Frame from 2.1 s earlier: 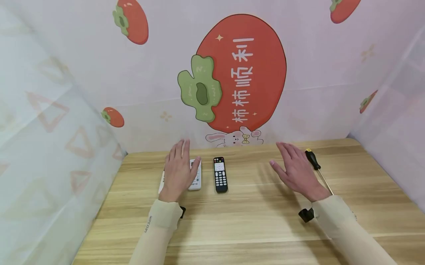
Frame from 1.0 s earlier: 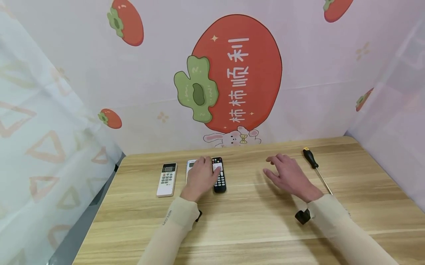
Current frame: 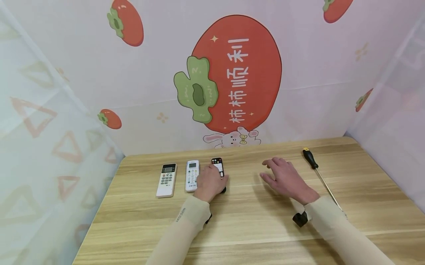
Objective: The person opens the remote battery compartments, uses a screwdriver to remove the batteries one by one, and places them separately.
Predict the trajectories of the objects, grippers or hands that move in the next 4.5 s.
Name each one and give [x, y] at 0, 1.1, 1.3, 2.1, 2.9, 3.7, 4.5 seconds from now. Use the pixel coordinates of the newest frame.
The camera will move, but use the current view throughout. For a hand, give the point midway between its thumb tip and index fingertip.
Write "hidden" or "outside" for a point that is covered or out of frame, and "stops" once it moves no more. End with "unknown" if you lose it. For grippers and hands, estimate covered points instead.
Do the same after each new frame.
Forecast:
black remote control: [218, 174] [223, 173] [227, 173] [242, 180] [242, 183] [245, 179] [244, 176]
left hand: [215, 172] [219, 176] [222, 178] [237, 184] [239, 186] [234, 183] [232, 179]
right hand: [259, 171] [256, 173] [255, 174] [247, 180] [246, 185] [248, 182] [249, 178]

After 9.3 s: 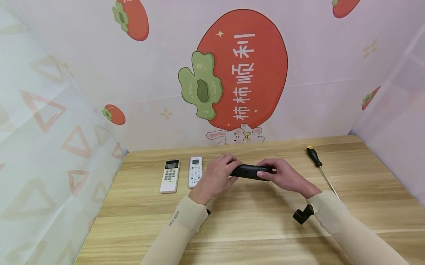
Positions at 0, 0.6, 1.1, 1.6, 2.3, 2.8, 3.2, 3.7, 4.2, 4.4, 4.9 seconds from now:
left hand: [238, 172] [238, 172] [239, 174] [239, 180] [237, 175] [235, 171] [237, 173] [239, 176] [239, 176] [240, 177] [243, 180]
right hand: [253, 173] [251, 175] [251, 175] [251, 178] [253, 171] [257, 164] [258, 164] [258, 163] [258, 160] stops

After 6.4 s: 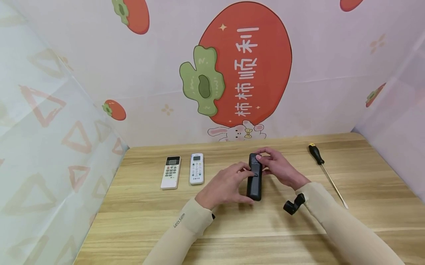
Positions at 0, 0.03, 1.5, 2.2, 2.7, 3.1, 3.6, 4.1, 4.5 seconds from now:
black remote control: [254, 177] [254, 177] [244, 175] stops
black battery cover: [254, 188] [254, 188] [245, 184] stops
left hand: [252, 190] [251, 190] [241, 184] [240, 181] [240, 181] [240, 181] [240, 178] stops
right hand: [254, 155] [253, 156] [239, 158] [238, 157] [237, 158] [237, 157] [238, 161] [240, 173] [240, 178]

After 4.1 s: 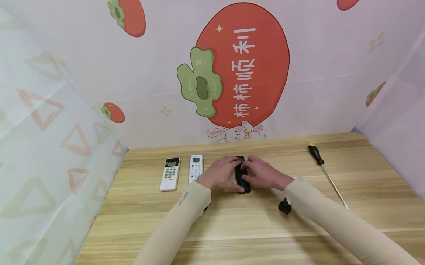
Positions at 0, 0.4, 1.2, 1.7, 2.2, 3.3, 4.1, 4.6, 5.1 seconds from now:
black battery cover: [244, 183] [244, 182] [244, 181] [244, 181] [244, 179] [260, 166] [286, 154] stops
right hand: [239, 174] [239, 180] [241, 182] [241, 182] [240, 179] [257, 159] [284, 148] [287, 147] [288, 147]

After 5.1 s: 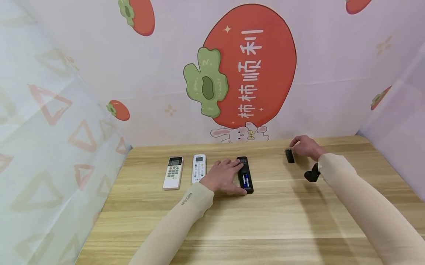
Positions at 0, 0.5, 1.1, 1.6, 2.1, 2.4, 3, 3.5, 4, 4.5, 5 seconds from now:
screwdriver with black and yellow handle: [329, 173] [329, 173] [329, 173] [329, 174] [329, 174] [326, 173] [318, 167] [309, 156] [304, 149] [300, 148] [291, 147]
right hand: [292, 149] [299, 149] [315, 159] unknown

